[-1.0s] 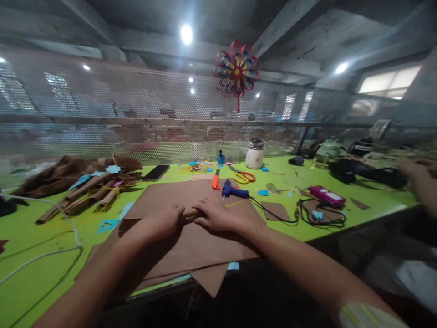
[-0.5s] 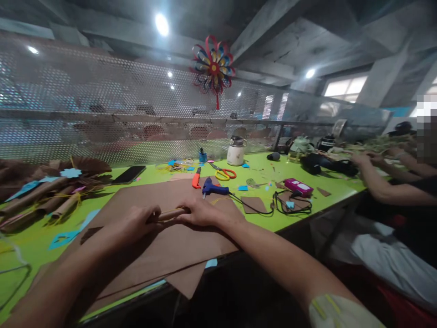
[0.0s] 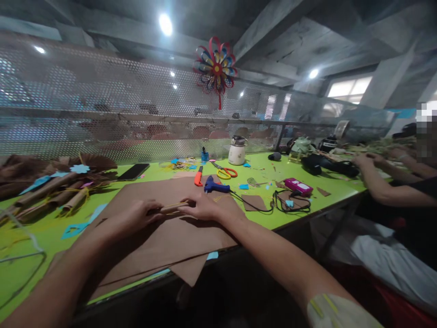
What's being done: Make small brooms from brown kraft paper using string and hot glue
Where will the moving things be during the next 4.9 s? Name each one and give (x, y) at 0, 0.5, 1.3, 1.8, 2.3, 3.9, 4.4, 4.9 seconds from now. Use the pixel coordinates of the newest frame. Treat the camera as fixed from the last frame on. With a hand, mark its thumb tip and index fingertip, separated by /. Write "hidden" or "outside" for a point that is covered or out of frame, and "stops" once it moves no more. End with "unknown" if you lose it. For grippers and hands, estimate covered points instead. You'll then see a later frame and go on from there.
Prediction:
folded brown paper broom with yellow string: (163, 211) (157, 213) (149, 225) (150, 222) (139, 228) hidden (129, 232) (129, 232)
stack of large brown kraft paper sheets: (163, 230) (163, 230) (163, 230) (163, 230) (163, 230) (170, 218) (167, 224) (162, 229)
left hand: (164, 215)/(166, 214) (159, 216)/(160, 221) (158, 223)/(162, 218) (159, 218)/(155, 220) (151, 211)/(151, 208) (123, 232)/(129, 230) (126, 242)/(129, 239) (137, 250)/(138, 240)
right hand: (181, 211)/(181, 207) (194, 190)/(195, 194) (201, 303)/(186, 290) (201, 265)/(198, 246) (202, 264)/(196, 251) (237, 207)/(232, 207) (231, 248)/(219, 233) (224, 230)/(219, 234)

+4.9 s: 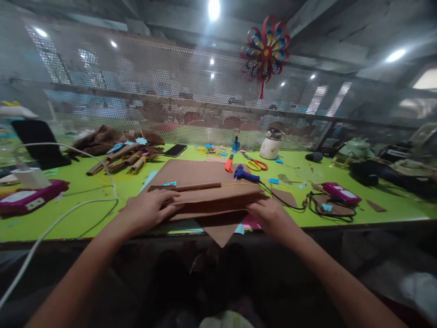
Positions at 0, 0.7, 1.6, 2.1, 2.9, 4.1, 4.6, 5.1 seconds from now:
stack of large brown kraft paper sheets: (201, 193) (208, 179) (208, 178) (208, 178) (208, 178) (206, 178) (204, 189) (202, 191)
long brown kraft paper strip: hidden hidden (202, 193) (207, 191) (205, 204) (239, 235) (241, 252) (195, 191)
left hand: (181, 204)/(180, 199) (178, 182)/(179, 186) (181, 187)/(181, 186) (177, 181)/(174, 189) (175, 179)/(176, 182) (178, 180)/(181, 178) (178, 206)/(184, 205) (137, 193)/(168, 199)
right hand: (251, 209)/(245, 211) (242, 210)/(235, 209) (233, 188)/(236, 195) (238, 181)/(238, 183) (245, 205)/(237, 209) (288, 259)/(270, 253) (306, 283)/(293, 267) (253, 204)/(237, 202)

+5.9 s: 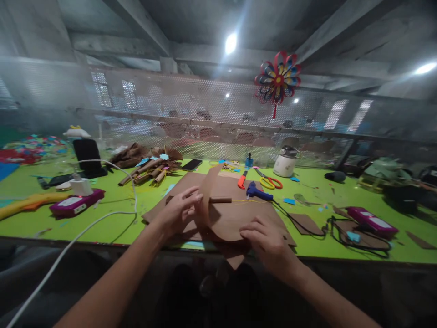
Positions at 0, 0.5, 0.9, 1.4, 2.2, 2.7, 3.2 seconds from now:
long brown kraft paper strip: (215, 228) (221, 195) (228, 229) (231, 225) (221, 222) (212, 212) (214, 214)
left hand: (205, 199)/(201, 188) (205, 194)/(216, 192) (250, 236)/(250, 234) (200, 220)/(208, 219) (201, 229)/(208, 236) (158, 219)/(160, 219) unknown
right hand: (251, 236)/(239, 239) (283, 207)/(282, 190) (269, 233)/(256, 227) (288, 227)/(270, 220) (244, 236)/(236, 239) (265, 220)/(263, 223) (263, 208)/(268, 218)

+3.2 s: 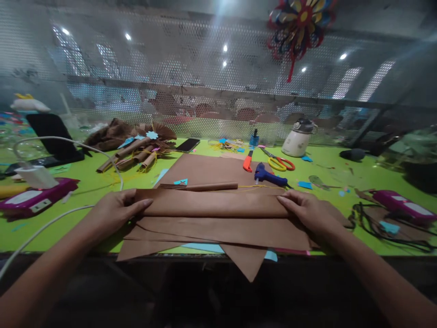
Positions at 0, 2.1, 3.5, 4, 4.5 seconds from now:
right hand: (278, 197)/(283, 207) (274, 203)/(279, 207) (275, 198)/(273, 191) (274, 197)/(273, 191) (268, 198)/(267, 200)

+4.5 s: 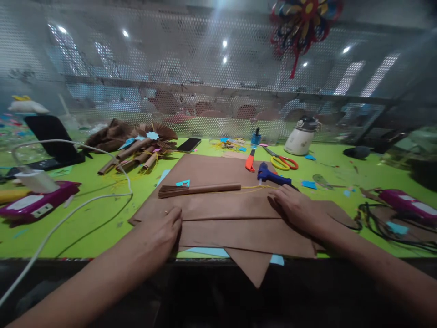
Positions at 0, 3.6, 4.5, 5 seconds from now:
long brown kraft paper strip: (225, 206) (217, 209) (214, 209) (213, 209)
right hand: (273, 200)/(272, 201) (309, 223)/(294, 213) (250, 185)/(243, 185) (242, 182)/(243, 188)

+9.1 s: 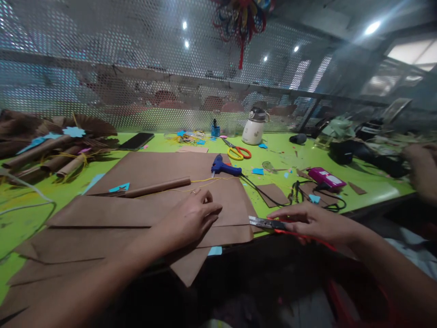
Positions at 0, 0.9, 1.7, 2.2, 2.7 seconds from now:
orange utility knife: (290, 231) (281, 223) (278, 229) (278, 227) (279, 231)
left hand: (217, 215)/(222, 212) (220, 216)/(228, 212) (221, 217)/(227, 214) (224, 225)/(232, 222) (224, 223)/(229, 223)
right hand: (284, 231)/(266, 220) (274, 232)/(257, 220) (280, 238)/(262, 225) (277, 237)/(261, 224) (278, 243)/(263, 228)

